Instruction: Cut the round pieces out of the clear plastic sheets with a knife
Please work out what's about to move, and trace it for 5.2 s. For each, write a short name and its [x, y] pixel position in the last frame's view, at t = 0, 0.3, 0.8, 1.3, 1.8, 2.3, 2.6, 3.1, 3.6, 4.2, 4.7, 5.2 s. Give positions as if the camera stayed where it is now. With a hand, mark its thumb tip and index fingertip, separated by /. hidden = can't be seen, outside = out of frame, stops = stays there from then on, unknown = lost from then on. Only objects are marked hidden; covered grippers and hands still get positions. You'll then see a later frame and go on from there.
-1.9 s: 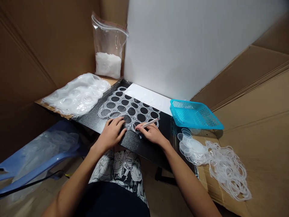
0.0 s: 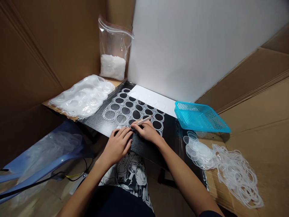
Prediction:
slim silver craft knife: [143, 121] [144, 120] [144, 121] [152, 105] [149, 88] [132, 115] [133, 114] [126, 122] [130, 92] [117, 108] [118, 109] [116, 117]
left hand: [131, 139]/[134, 133] [132, 139]/[134, 132] [132, 139]/[134, 132] [133, 140]/[134, 134] [131, 144]/[134, 137] [120, 136]/[123, 130] [120, 136]/[124, 130] [123, 136]/[123, 128] [117, 135]/[119, 128] [111, 132]/[112, 126] [111, 132]/[112, 126] [113, 131]/[113, 122]
right hand: [133, 125]/[130, 126] [133, 124]/[131, 126] [133, 125]/[131, 127] [143, 105]/[141, 108] [141, 92]/[140, 96] [122, 121]/[121, 124] [123, 121]/[122, 123] [124, 118]/[122, 119] [122, 96]/[121, 99] [108, 115]/[108, 118] [108, 116]/[108, 119] [111, 115]/[109, 117]

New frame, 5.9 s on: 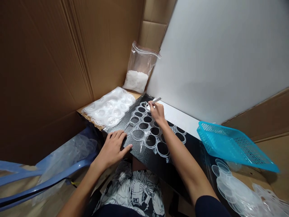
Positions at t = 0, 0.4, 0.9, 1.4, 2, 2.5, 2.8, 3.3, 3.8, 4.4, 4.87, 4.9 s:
slim silver craft knife: [156, 101] [144, 114] [141, 116] [140, 117] [150, 102] [152, 121] [150, 121] [148, 122] [148, 118] [147, 121] [151, 125] [151, 124]
left hand: [130, 144]/[128, 137] [135, 137]/[134, 128] [137, 140]/[135, 127] [139, 139]/[136, 127] [138, 141]/[134, 130] [141, 142]/[142, 136] [143, 145]/[143, 137] [145, 146]/[143, 138] [143, 143]/[139, 141] [144, 142]/[143, 133] stops
right hand: [147, 104]/[144, 106] [134, 120]/[132, 121] [132, 120]/[131, 122] [132, 121]/[131, 122] [146, 103]/[143, 103] [142, 127]/[140, 129] [141, 127]/[140, 129] [143, 123]/[141, 124] [140, 125]/[139, 127] [140, 126]/[139, 128] [142, 123]/[140, 128] [142, 123]/[141, 127]

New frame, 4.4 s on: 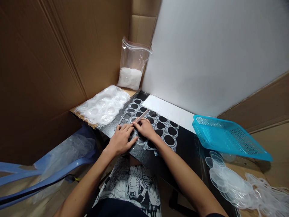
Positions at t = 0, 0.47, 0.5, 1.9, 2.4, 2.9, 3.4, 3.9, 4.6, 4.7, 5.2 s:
slim silver craft knife: [141, 118] [144, 120] [144, 120] [159, 101] [156, 123] [152, 129] [172, 109] [167, 132] [167, 135] [180, 129] [185, 137]
left hand: [137, 137]/[137, 129] [137, 137]/[136, 130] [137, 137]/[136, 131] [134, 139]/[133, 131] [142, 148]/[144, 139] [144, 148]/[146, 138] [143, 149]/[143, 141] [151, 155]/[154, 149] [153, 155]/[154, 147] [152, 155]/[154, 148] [152, 157]/[159, 153]
right hand: [134, 122]/[133, 124] [135, 119]/[134, 124] [135, 119]/[134, 124] [151, 102]/[148, 104] [145, 127]/[144, 131] [143, 131]/[141, 132] [166, 109]/[162, 110] [156, 136]/[153, 139] [160, 133]/[156, 134] [168, 128]/[163, 128] [171, 141]/[167, 142]

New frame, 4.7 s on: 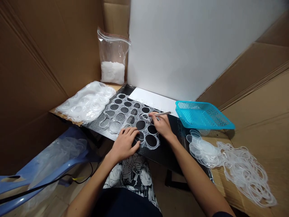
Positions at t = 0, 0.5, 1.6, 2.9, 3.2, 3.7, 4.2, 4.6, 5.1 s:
slim silver craft knife: [162, 114] [166, 120] [181, 111] [165, 124] [160, 140] [176, 109] [166, 124] [159, 133] [169, 108]
clear plastic sheet with round cutouts: [131, 118] [131, 119] [138, 117] [132, 119] [132, 119] [132, 121] [131, 122] stops
left hand: [139, 141]/[140, 134] [139, 143]/[145, 138] [162, 124]/[159, 123] [154, 146]/[158, 140] [155, 146]/[157, 138] [149, 154]/[152, 149] [153, 146]/[156, 139] [154, 145]/[155, 136] [154, 148]/[154, 142]
right hand: [151, 114]/[148, 116] [155, 126]/[152, 127] [166, 114]/[159, 117] [154, 129]/[152, 132] [153, 133]/[150, 133] [170, 108]/[165, 108] [154, 128]/[152, 130] [153, 131]/[150, 131] [165, 109]/[164, 112]

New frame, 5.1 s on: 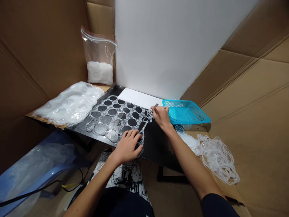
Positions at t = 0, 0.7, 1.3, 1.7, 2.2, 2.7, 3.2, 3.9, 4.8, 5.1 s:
slim silver craft knife: [155, 107] [169, 115] [174, 126] [167, 103] [141, 117] [142, 119] [136, 125] [143, 117] [144, 101] [131, 114]
left hand: [142, 145]/[142, 139] [144, 123]/[144, 120] [153, 138]/[152, 137] [134, 136]/[136, 130] [133, 138]/[135, 132] [133, 138]/[135, 132] [133, 138]/[135, 129] [135, 140]/[135, 132] [131, 139]/[132, 133] [123, 136]/[124, 129]
right hand: [152, 108]/[151, 111] [157, 115]/[154, 116] [162, 126]/[157, 126] [154, 107]/[150, 109] [133, 123]/[131, 126] [133, 124]/[131, 126] [132, 125]/[130, 126] [133, 122]/[132, 125] [136, 104]/[134, 107] [122, 120]/[121, 123]

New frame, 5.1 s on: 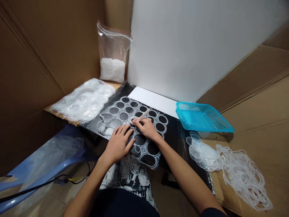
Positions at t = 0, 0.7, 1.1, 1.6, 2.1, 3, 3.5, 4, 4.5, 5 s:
slim silver craft knife: [143, 116] [141, 116] [144, 117] [142, 120] [143, 119] [153, 105] [138, 112] [140, 108] [137, 113] [143, 111]
left hand: [134, 138]/[134, 131] [134, 139]/[135, 131] [134, 139]/[135, 131] [134, 139]/[135, 130] [134, 139]/[134, 130] [134, 144]/[135, 135] [128, 138]/[128, 130] [126, 140]/[127, 130] [127, 134]/[126, 126] [123, 120]/[122, 120]
right hand: [133, 121]/[132, 124] [132, 122]/[133, 122] [133, 122]/[136, 125] [132, 123]/[134, 127] [132, 123]/[134, 127] [151, 103]/[150, 105] [127, 118]/[128, 120] [127, 113]/[127, 116] [125, 118]/[126, 120] [134, 112]/[133, 115]

